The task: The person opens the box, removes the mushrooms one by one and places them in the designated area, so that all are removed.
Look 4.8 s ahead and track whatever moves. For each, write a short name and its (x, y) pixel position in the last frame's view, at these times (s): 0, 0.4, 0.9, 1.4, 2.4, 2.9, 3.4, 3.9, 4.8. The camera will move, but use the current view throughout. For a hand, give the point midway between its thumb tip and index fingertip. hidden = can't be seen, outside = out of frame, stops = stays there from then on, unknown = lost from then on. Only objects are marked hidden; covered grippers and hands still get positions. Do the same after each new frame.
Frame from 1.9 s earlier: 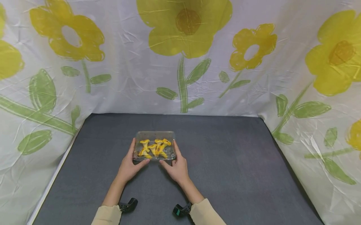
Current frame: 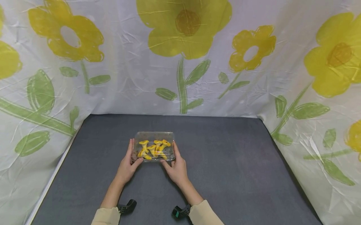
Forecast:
clear plastic clamshell box: (154, 146) (154, 146) (154, 146) (153, 145) (154, 143) (155, 140) (155, 138) (155, 139) (154, 141)
right hand: (164, 150) (170, 149) (169, 151) (169, 151) (172, 130) (171, 116) (170, 112) (170, 120) (171, 127)

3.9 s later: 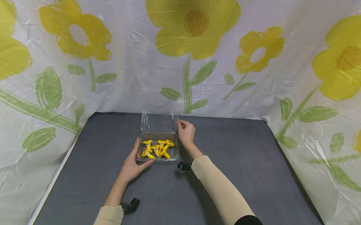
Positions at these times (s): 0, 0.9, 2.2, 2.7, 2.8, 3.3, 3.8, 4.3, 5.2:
right hand: (174, 120) (175, 127) (178, 126) (176, 132) (176, 133) (169, 142) (163, 147) (162, 149) (160, 149)

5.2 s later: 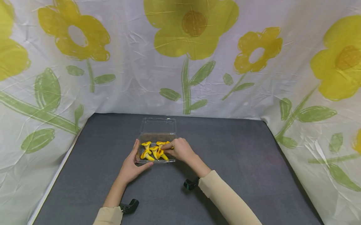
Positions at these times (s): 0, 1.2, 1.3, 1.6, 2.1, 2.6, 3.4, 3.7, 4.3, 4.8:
yellow chanterelle mushroom: (163, 154) (163, 151) (164, 150) (165, 148) (167, 145) (175, 139) (188, 135) stops
right hand: (159, 150) (164, 146) (164, 146) (165, 145) (168, 142) (176, 136) (188, 133) (189, 130) stops

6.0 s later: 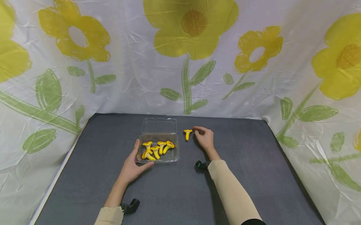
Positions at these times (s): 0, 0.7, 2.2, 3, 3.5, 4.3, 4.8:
right hand: (191, 129) (189, 125) (170, 138) (166, 144) stops

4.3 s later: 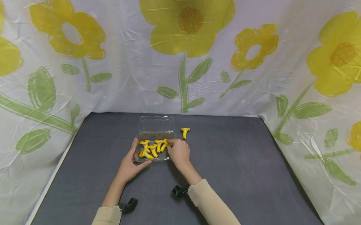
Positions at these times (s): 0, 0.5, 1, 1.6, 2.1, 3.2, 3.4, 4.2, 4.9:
yellow chanterelle mushroom: (165, 145) (165, 145) (165, 145) (164, 143) (164, 143) (177, 136) (181, 133) (192, 130) (195, 131)
right hand: (163, 141) (164, 142) (164, 141) (164, 139) (164, 139) (177, 133) (182, 131) (192, 127) (195, 128)

